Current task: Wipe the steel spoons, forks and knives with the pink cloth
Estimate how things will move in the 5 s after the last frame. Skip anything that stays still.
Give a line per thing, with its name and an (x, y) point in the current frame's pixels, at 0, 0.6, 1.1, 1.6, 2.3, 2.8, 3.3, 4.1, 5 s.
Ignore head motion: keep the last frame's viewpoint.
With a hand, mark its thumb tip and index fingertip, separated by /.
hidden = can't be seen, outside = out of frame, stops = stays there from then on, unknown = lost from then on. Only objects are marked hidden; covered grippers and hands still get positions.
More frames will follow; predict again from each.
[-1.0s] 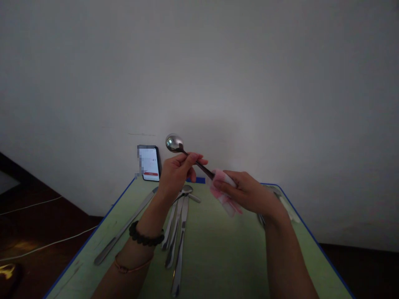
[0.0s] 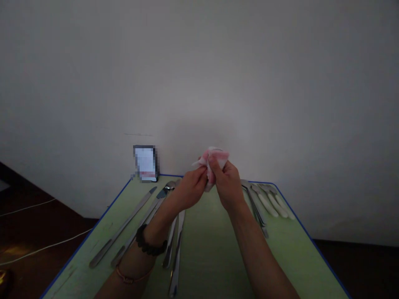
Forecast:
pink and white cloth: (213, 161) (216, 167) (221, 163) (225, 165) (227, 166) (205, 193) (212, 196) stops
round steel spoon: (201, 173) (201, 172) (210, 170) (210, 174) (204, 176) (195, 175) (231, 204) (255, 201) (255, 203)
left hand: (208, 172)/(210, 181) (208, 171)/(207, 185) (211, 174)/(211, 184) (213, 180)/(209, 191) (202, 177)/(198, 189) (192, 177)/(189, 186) (232, 212)/(231, 204) (222, 211)/(221, 196) unknown
right hand: (210, 155)/(204, 160) (227, 149)/(209, 155) (221, 152)/(216, 153) (232, 148)/(224, 156) (230, 150)/(218, 162) (205, 183)/(206, 183) (233, 197)/(231, 208) (254, 192)/(253, 192) (249, 192)/(250, 193)

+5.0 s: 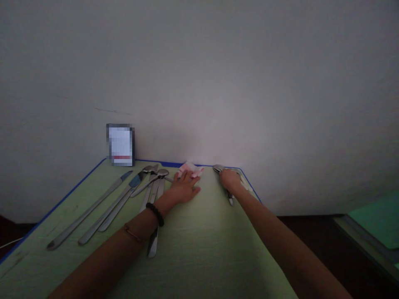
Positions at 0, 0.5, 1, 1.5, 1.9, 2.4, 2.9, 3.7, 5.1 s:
pink and white cloth: (190, 169) (190, 169) (187, 170) (189, 171) (202, 172) (206, 179) (202, 178) (200, 178) (195, 184)
steel spoon: (148, 184) (148, 184) (149, 181) (149, 179) (167, 181) (174, 181) (175, 184) (175, 185) (180, 191)
right hand: (221, 172)/(222, 175) (221, 173)/(223, 175) (187, 179)/(187, 169) (189, 179)/(188, 173) (203, 173)/(200, 173) (205, 176)/(200, 175) (201, 177)/(196, 176) (215, 170)/(199, 174) (196, 177)/(196, 176)

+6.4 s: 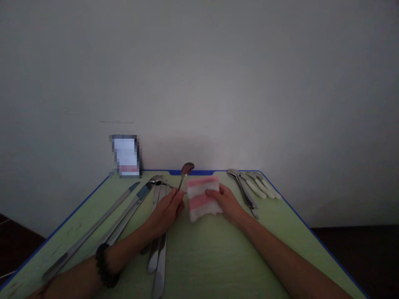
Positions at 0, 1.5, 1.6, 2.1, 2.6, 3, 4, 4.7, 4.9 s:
pink and white cloth: (203, 197) (207, 193) (208, 193) (215, 186) (208, 187) (209, 186) (209, 189) (207, 190) (210, 186)
steel spoon: (179, 188) (191, 202) (192, 203) (196, 201) (194, 201) (193, 203) (192, 208) stops
left hand: (184, 190)/(181, 204) (190, 205)/(188, 216) (190, 205)/(188, 216) (191, 205)/(191, 215) (191, 207)/(188, 216) (191, 209)/(183, 221) (192, 213)/(184, 225) stops
right hand: (207, 191)/(207, 190) (201, 191)/(201, 193) (201, 191)/(201, 194) (217, 177)/(211, 188) (207, 184)/(206, 190) (208, 183)/(209, 192) (207, 186)/(204, 190) (205, 187)/(204, 193) (204, 187)/(207, 183)

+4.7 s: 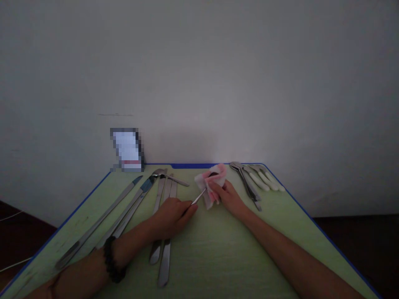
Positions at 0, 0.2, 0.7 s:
right hand: (208, 181)/(207, 186) (207, 181)/(210, 177) (209, 188)/(208, 184)

